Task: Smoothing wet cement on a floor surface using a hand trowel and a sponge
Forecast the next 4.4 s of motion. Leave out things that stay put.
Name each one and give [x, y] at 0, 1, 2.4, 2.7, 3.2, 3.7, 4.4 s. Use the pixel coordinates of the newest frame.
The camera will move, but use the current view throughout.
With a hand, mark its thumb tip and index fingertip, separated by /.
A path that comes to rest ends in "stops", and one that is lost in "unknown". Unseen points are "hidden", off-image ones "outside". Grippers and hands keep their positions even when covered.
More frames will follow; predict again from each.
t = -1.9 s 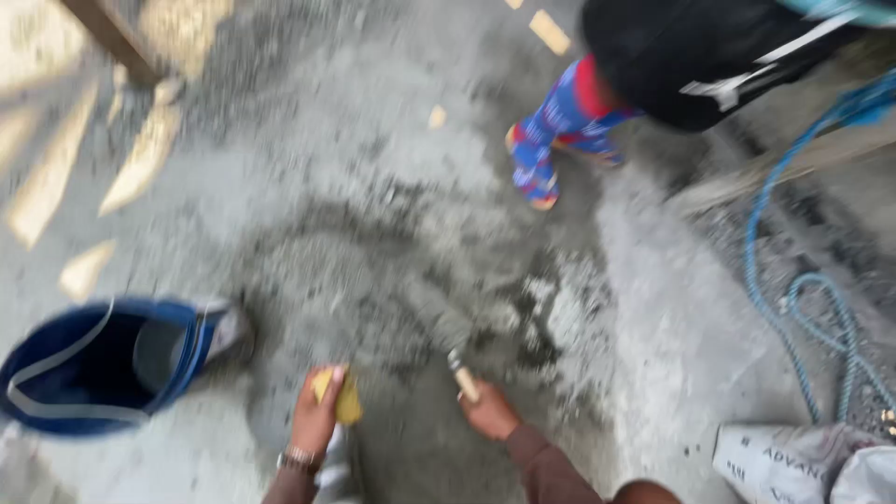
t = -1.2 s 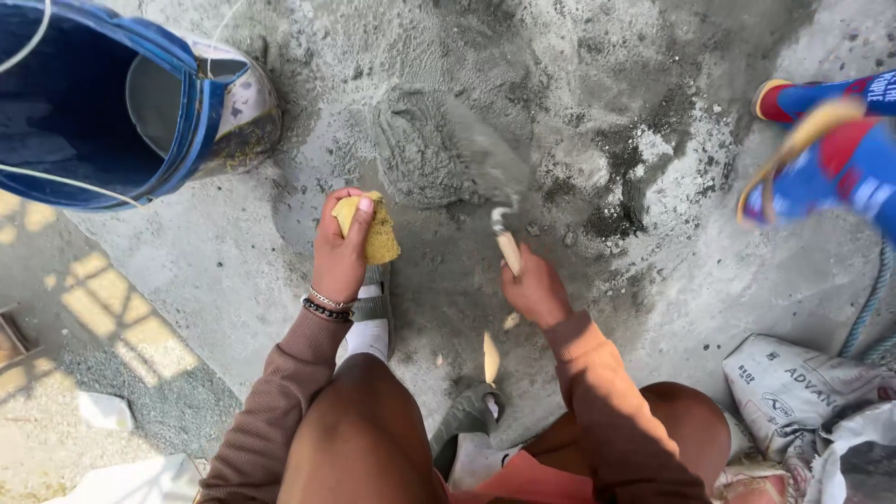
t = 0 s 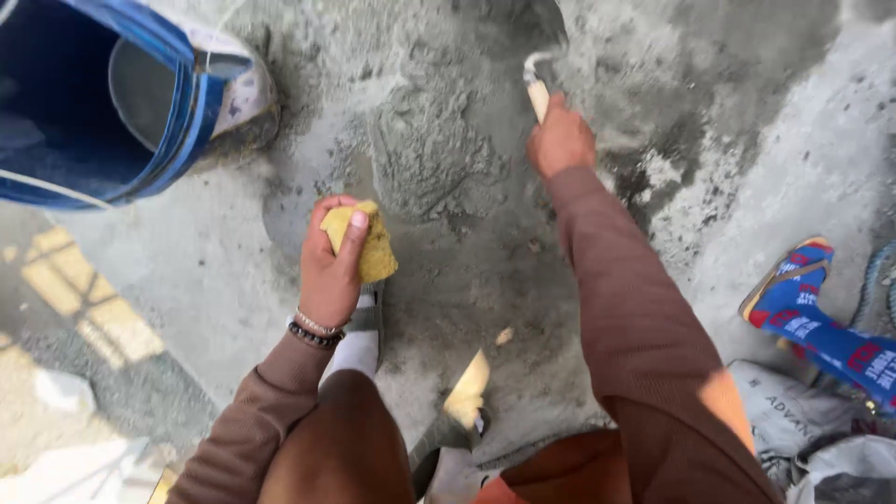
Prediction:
wooden-handled hand trowel: [533, 53] [433, 181] [555, 230] [513, 162] [492, 169] [661, 266] [649, 269]
yellow sponge: [360, 241] [340, 269] [353, 258] [349, 257] [362, 260] [414, 256] [422, 257]
left hand: [358, 213]/[355, 206] [326, 243]/[324, 230] [339, 232]/[342, 223] [338, 232]/[339, 219] [354, 235]/[352, 222] [411, 226]/[408, 213] [420, 229]/[418, 219]
right hand: [543, 126]/[555, 111] [452, 236]/[452, 238] [536, 318]/[546, 307] [487, 231]/[502, 215] [517, 238]/[515, 220] [612, 346]/[631, 334] [596, 323]/[616, 322]

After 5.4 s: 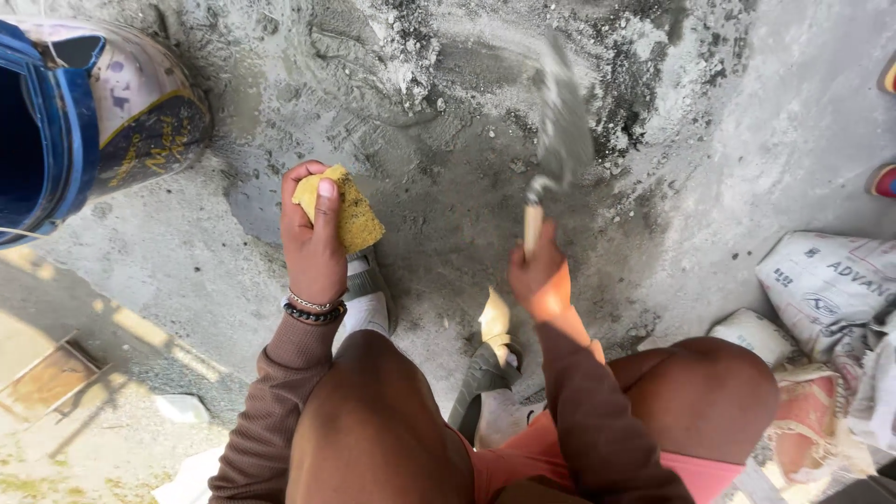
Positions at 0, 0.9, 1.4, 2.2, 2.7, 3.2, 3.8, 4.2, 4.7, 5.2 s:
wooden-handled hand trowel: [554, 157] [472, 85] [435, 101] [418, 66] [438, 144] [402, 38] [349, 199] [432, 145] [398, 210] [466, 101]
yellow sponge: [340, 209] [303, 217] [296, 220] [279, 227] [275, 227] [274, 241] [286, 252] stops
left hand: [325, 183]/[326, 173] [282, 193]/[287, 181] [276, 198]/[284, 185] [257, 203]/[260, 192] [255, 203]/[257, 192] [264, 220]/[256, 206] [269, 232]/[268, 220] [278, 222]/[278, 211] stops
right hand: [516, 246]/[529, 235] [470, 176]/[483, 155] [467, 180]/[470, 146] [415, 147]/[419, 137] [470, 215]/[478, 190] [463, 89]/[455, 70] [383, 226]/[397, 215] [481, 173]/[476, 201] [454, 224]/[477, 219] [515, 131]/[519, 161]

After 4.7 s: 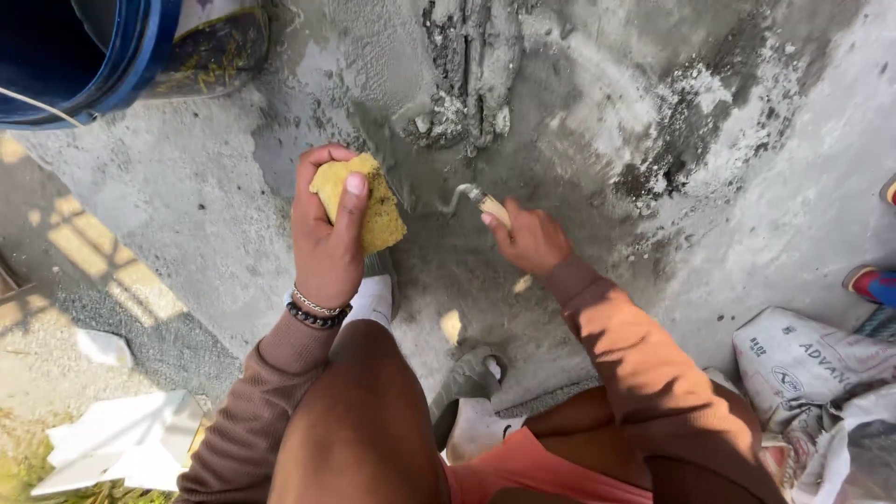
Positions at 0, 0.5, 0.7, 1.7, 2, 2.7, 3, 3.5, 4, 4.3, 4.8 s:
wooden-handled hand trowel: [434, 193] [530, 102] [462, 111] [519, 72] [528, 78] [544, 88] [575, 172] [518, 102] [548, 135] [490, 101] [487, 90]
yellow sponge: [360, 202] [354, 204] [342, 200] [356, 196] [336, 195] [370, 188] [360, 180] [347, 185] [355, 175] [341, 181] [327, 183]
left hand: [349, 177]/[348, 162] [344, 175]/[343, 162] [328, 174]/[327, 159] [350, 172]/[347, 153] [337, 175]/[332, 156] [368, 162]/[362, 145] [353, 152]/[352, 138] [339, 157]/[336, 144] [351, 148]/[347, 133] [335, 150]/[335, 139] [322, 157]/[317, 141]
right hand: [489, 221]/[511, 222] [571, 145]/[565, 175] [476, 159]/[473, 182] [552, 145]/[568, 134] [633, 25]/outside [597, 155]/[603, 149] [549, 257]/[560, 244] [534, 172]/[545, 142] [512, 239]/[526, 215] [441, 151]/[446, 144] [528, 158]/[528, 158]

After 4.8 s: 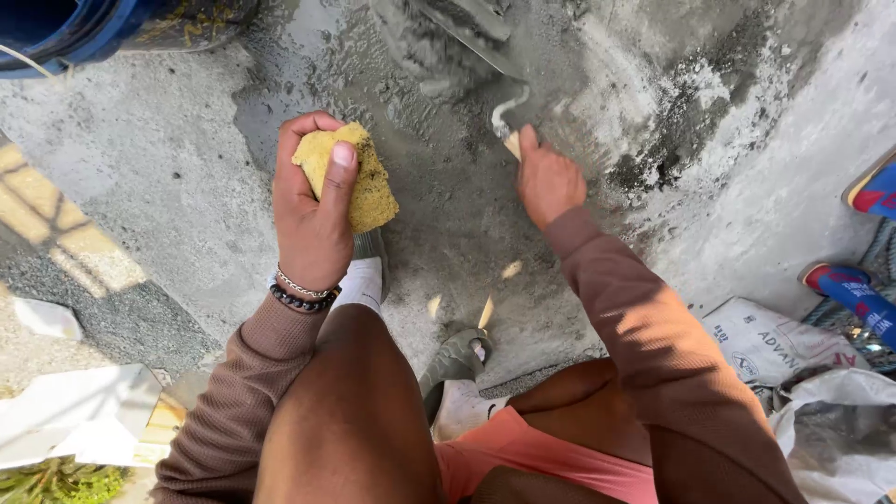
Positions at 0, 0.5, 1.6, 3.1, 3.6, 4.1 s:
wooden-handled hand trowel: [497, 77] [562, 7] [501, 129] [528, 69] [511, 109] [553, 168]
yellow sponge: [347, 176] [358, 179] [392, 189] [356, 182] [380, 178] [378, 167]
left hand: [344, 147]/[337, 128] [355, 153]/[349, 131] [390, 161]/[381, 144] [344, 153]/[338, 137] [384, 147]/[373, 128] [376, 137]/[372, 121]
right hand: [534, 151]/[535, 151] [566, 70]/[583, 15] [538, 164]/[520, 194] [556, 155]/[556, 142] [529, 205]/[539, 178] [534, 245]/[540, 251]

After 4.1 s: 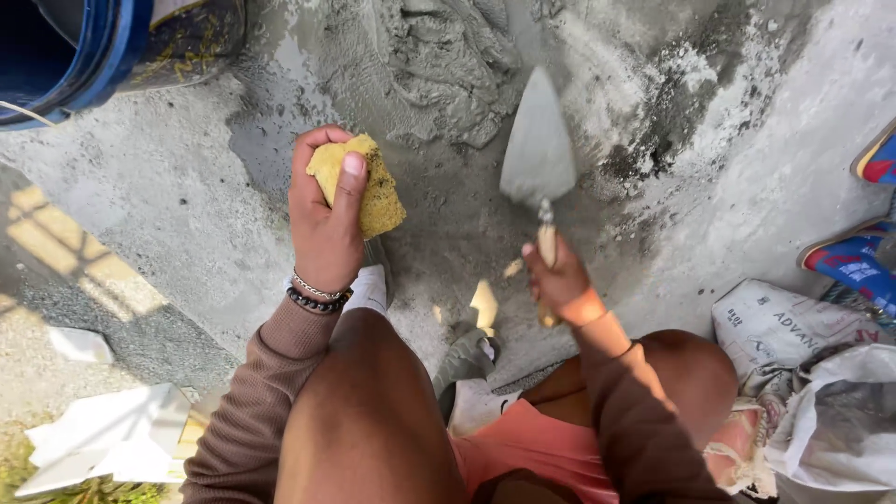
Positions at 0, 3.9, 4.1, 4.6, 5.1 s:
wooden-handled hand trowel: [540, 168] outside outside outside outside
yellow sponge: [357, 185] hidden outside outside outside
left hand: [352, 158]/[348, 143] outside outside outside outside
right hand: [528, 245]/[534, 250] outside outside outside outside

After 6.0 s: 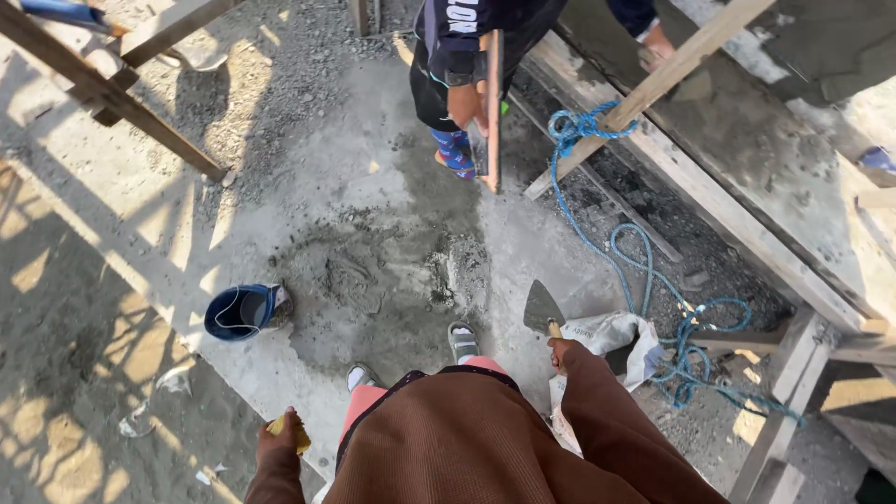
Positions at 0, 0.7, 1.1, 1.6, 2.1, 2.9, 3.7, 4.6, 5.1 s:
wooden-handled hand trowel: [545, 314] [537, 365] [529, 343] [478, 316] [488, 320] [474, 309] [391, 297] [379, 294] [381, 287]
yellow sponge: [288, 431] [270, 422] [268, 399] [350, 416] [403, 384] [416, 372] [390, 381] [347, 334] [351, 331]
left hand: [292, 410]/[283, 426] [283, 392]/[270, 405] [276, 375]/[267, 382] [355, 398]/[347, 404] [413, 375]/[405, 381] [426, 368]/[418, 372] [394, 377]/[388, 380] [352, 328]/[346, 331] [356, 325]/[351, 329]
right hand: [549, 343]/[549, 353] [537, 388]/[534, 399] [531, 364]/[526, 376] [480, 345]/[477, 355] [475, 338]/[473, 346] [474, 341]/[473, 345] [390, 332]/[394, 331] [396, 314]/[393, 305] [402, 293]/[397, 289]

